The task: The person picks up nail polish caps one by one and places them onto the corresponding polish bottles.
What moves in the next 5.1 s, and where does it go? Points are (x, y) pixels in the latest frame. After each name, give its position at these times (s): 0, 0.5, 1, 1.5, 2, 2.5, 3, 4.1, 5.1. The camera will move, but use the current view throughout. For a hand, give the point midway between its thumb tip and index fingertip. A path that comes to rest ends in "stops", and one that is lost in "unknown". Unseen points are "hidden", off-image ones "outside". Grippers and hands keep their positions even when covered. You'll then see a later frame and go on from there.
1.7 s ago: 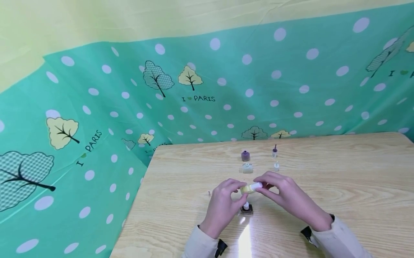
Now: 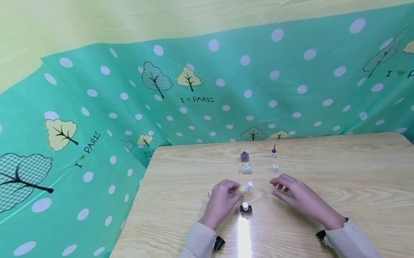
clear nail polish bottle: (246, 169) (246, 169) (246, 169) (246, 169) (246, 169) (246, 169) (246, 169) (246, 168) (237, 168)
left hand: (240, 193) (240, 196) (241, 196) (239, 196) (236, 188) (237, 182) (238, 176) (244, 171) (235, 171)
right hand: (270, 190) (274, 192) (275, 192) (276, 190) (276, 186) (275, 179) (277, 176) (273, 172) (274, 171)

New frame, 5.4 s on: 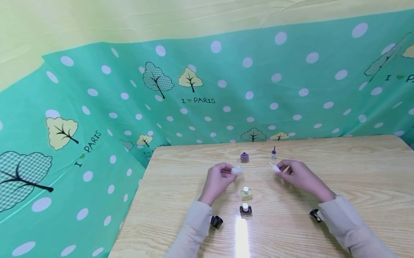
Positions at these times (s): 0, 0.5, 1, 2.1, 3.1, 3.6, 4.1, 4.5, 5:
clear nail polish bottle: (237, 171) (235, 174) (236, 179) (240, 183) (242, 184) (243, 185) stops
white cap with clear brush: (276, 168) (274, 171) (268, 175) (260, 181) (256, 182) stops
left hand: (234, 174) (233, 176) (234, 181) (240, 185) (243, 186) stops
right hand: (275, 174) (274, 176) (268, 180) (258, 186) (254, 187) (256, 186) (260, 187) (252, 185) (255, 188)

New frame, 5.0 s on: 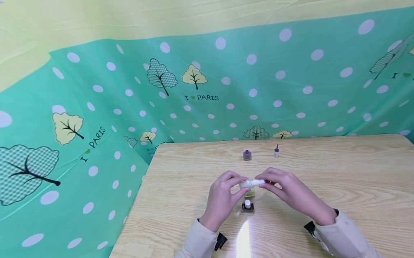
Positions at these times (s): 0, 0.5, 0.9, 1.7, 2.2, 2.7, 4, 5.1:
clear nail polish bottle: (246, 184) (246, 185) (246, 184) (245, 184) (246, 185) (246, 185) (246, 181) (245, 175)
white cap with clear brush: (258, 182) (257, 182) (255, 183) (257, 182) (257, 182) (257, 183) (258, 179) (255, 172)
left hand: (247, 186) (247, 187) (247, 187) (247, 186) (247, 187) (247, 188) (248, 184) (244, 178)
right hand: (257, 186) (256, 185) (257, 184) (255, 185) (256, 187) (256, 187) (255, 182) (252, 175)

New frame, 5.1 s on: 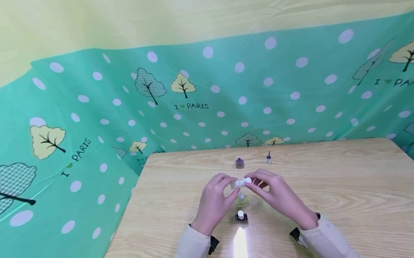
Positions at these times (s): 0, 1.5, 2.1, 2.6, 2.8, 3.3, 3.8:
white cap with clear brush: (247, 181) (235, 178) stops
left hand: (236, 187) (231, 186) (233, 187) (228, 186) (228, 183) (230, 174) (235, 168)
right hand: (244, 184) (260, 184) (267, 180) (270, 178) (270, 175) (269, 166) (268, 161)

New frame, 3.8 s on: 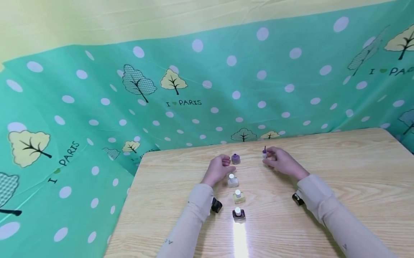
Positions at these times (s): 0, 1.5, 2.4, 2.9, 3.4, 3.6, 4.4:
purple nail polish bottle: (235, 159) (231, 156) (225, 161) (226, 168) (229, 177) (230, 181) (231, 186)
white cap with purple brush: (265, 153) (264, 156) (258, 160) (259, 167) (261, 174) (261, 178) (258, 185)
left hand: (231, 164) (229, 160) (223, 165) (224, 172) (226, 181) (227, 185) (228, 190)
right hand: (263, 156) (261, 163) (259, 167) (260, 171) (261, 179) (261, 184) (256, 190)

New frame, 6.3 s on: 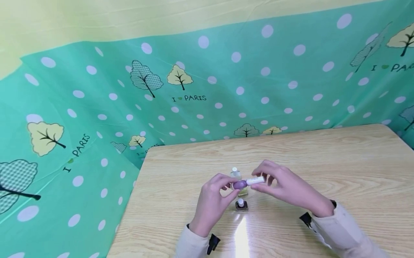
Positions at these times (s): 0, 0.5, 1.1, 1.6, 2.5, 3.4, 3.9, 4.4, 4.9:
right hand: (252, 183) (256, 184) (259, 187) (256, 184) (256, 187) (258, 186) (254, 179) (257, 187) (256, 185)

